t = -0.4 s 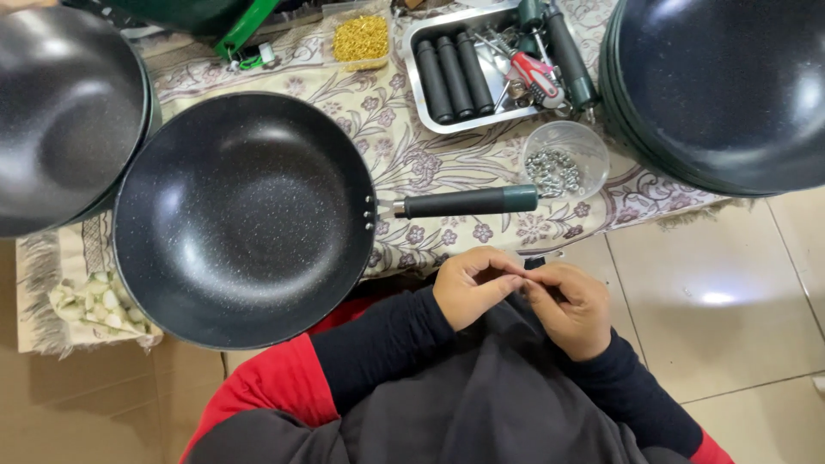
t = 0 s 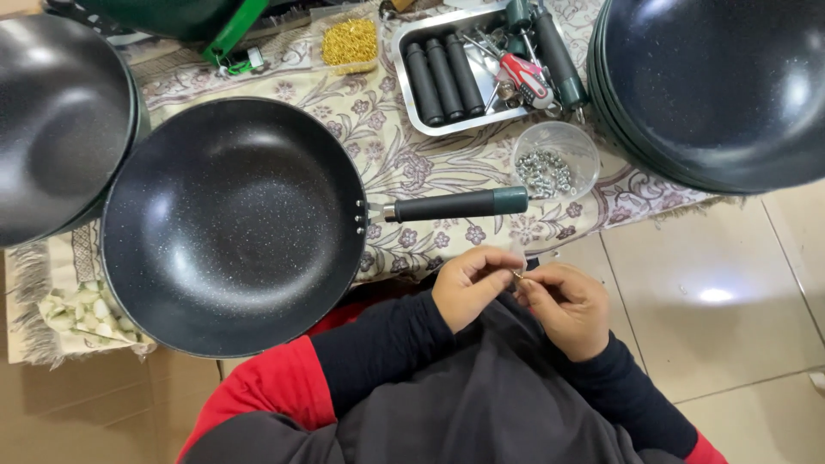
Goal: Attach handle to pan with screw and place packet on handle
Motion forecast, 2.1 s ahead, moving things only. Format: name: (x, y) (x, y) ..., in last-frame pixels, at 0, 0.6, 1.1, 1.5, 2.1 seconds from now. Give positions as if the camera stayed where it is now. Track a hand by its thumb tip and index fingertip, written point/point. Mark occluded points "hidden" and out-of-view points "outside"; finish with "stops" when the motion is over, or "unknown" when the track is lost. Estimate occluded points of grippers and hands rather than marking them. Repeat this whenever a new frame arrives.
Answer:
small clear plastic packet with metal ring: (520, 273) (521, 271) (535, 259) (533, 254) (519, 262)
left hand: (513, 271)/(519, 257) (521, 271)/(520, 262) (530, 262)/(539, 251) (533, 256)/(536, 249) (523, 251)/(524, 245)
right hand: (522, 277)/(523, 274) (520, 273)/(521, 270) (537, 258)/(540, 255) (541, 254)/(540, 245) (534, 254)/(532, 240)

